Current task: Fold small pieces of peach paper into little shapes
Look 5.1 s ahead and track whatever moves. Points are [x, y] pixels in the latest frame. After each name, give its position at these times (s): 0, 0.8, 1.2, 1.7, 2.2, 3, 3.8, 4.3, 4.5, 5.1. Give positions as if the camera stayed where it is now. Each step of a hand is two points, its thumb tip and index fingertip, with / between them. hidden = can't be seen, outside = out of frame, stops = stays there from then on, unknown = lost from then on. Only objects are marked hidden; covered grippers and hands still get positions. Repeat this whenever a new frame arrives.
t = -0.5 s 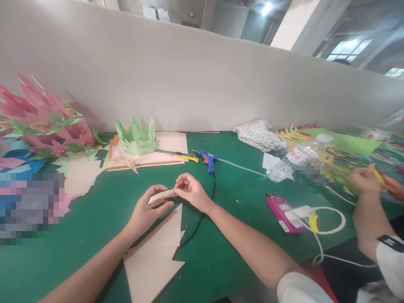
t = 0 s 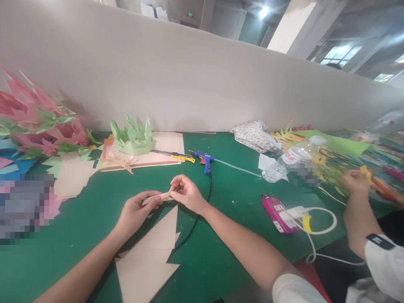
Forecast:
right hand: [170, 193]/[172, 185] [165, 200]/[168, 198] [165, 198]/[169, 198] [165, 199]/[170, 198] [169, 195]/[169, 196] [170, 190]/[169, 193] [166, 196]/[167, 194] [168, 196]/[171, 191] [168, 197]/[168, 197] [163, 199]/[165, 200]

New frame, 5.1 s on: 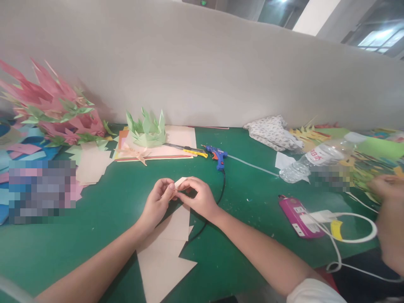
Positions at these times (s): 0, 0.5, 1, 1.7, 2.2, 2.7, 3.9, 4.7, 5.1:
left hand: [174, 184]/[174, 185] [177, 191]/[175, 181] [178, 190]/[176, 182] [180, 193]/[176, 183] [180, 193]/[174, 186] [182, 195]/[176, 187] [176, 188]/[176, 186] [175, 190]/[176, 188] [174, 191]/[174, 189]
right hand: [178, 193]/[180, 194] [184, 187]/[183, 188] [185, 186]/[186, 189] [182, 188]/[182, 189] [181, 192]/[180, 190] [185, 188]/[184, 189] [186, 189]/[184, 190] [184, 189]/[183, 190] [181, 189]/[181, 190]

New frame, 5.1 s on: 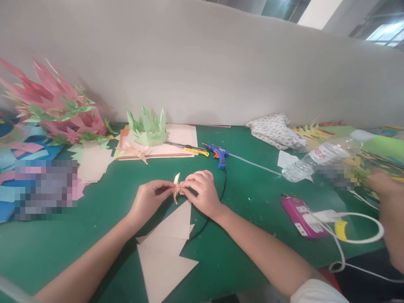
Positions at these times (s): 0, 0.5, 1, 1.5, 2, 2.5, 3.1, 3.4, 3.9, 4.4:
small folded peach paper shape: [177, 188] [176, 192] [177, 193] [177, 192] [176, 191] [189, 186] [199, 184] [194, 183] [180, 175] [180, 173]
blue hot glue gun: [220, 153] [220, 153] [220, 153] [220, 153] [220, 153] [220, 153] [220, 152] [219, 151] [223, 149] [216, 161]
left hand: [175, 189]/[175, 188] [173, 190]/[174, 194] [180, 199]/[180, 188] [174, 194]/[177, 193] [175, 194]/[175, 198] [182, 187]/[185, 193] [193, 185]/[194, 189] [192, 184]/[194, 180] [181, 175]/[179, 168] [182, 174]/[180, 165]
right hand: [182, 188]/[182, 189] [181, 190]/[181, 191] [182, 191]/[181, 193] [180, 191]/[181, 194] [180, 192]/[182, 195] [190, 185]/[188, 188] [220, 161]/[224, 162] [224, 160]/[223, 156] [219, 167]/[219, 174] [213, 169]/[206, 174]

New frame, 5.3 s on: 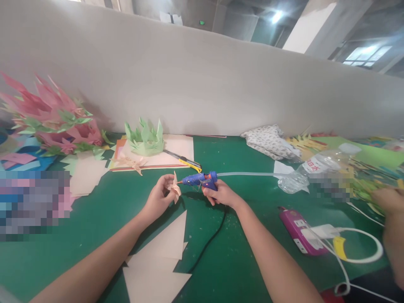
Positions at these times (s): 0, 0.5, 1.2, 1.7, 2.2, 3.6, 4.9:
small folded peach paper shape: [175, 188] [176, 189] [174, 189] [176, 199] [174, 196] [178, 201] [177, 207]
blue hot glue gun: [203, 179] [206, 177] [213, 166] [222, 162] [213, 169] stops
left hand: [178, 190]/[175, 178] [178, 190]/[177, 179] [175, 190]/[174, 179] [175, 202]/[174, 189] [175, 200]/[175, 188] [176, 209]/[181, 198] [181, 209]/[183, 201]
right hand: [202, 190]/[206, 196] [203, 188]/[205, 194] [211, 174]/[211, 174] [219, 168]/[222, 171] [181, 213]/[190, 199] [184, 201]/[180, 200] [181, 203]/[182, 204]

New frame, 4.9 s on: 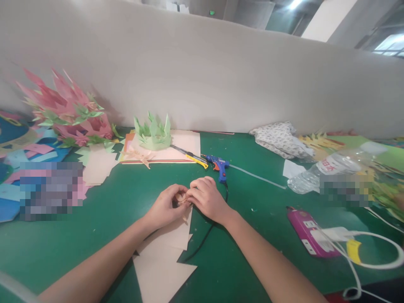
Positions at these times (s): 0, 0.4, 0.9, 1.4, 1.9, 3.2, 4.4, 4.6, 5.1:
right hand: [188, 197]/[189, 198] [191, 194]/[192, 183] [193, 192]/[189, 189] [191, 192]/[185, 192] [190, 195]/[185, 196] [192, 190]/[192, 193] [191, 195]/[190, 199] stops

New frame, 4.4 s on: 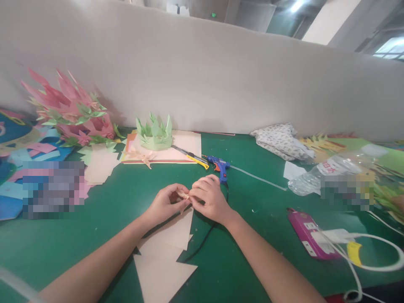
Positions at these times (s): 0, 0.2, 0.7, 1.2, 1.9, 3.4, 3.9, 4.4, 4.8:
small folded peach paper shape: [185, 197] [184, 199] [186, 200] [187, 198] [188, 198] [158, 158] stops
peach paper triangle: [177, 232] [177, 232] [177, 232] [177, 232] [177, 232] [172, 228] [180, 205] [181, 202] [159, 176]
left hand: [190, 201]/[187, 195] [189, 201]/[187, 195] [190, 202]/[189, 196] [190, 199]/[188, 193] [189, 197]/[186, 191] [169, 170]/[173, 165] [183, 203]/[186, 182] [180, 195]/[181, 183] [167, 174]/[166, 170]
right hand: [192, 196]/[191, 199] [191, 196]/[191, 199] [192, 196]/[193, 200] [194, 192]/[192, 195] [195, 191]/[193, 195] [187, 207]/[184, 209] [194, 189]/[191, 191] [194, 187]/[191, 186] [199, 198]/[193, 211]

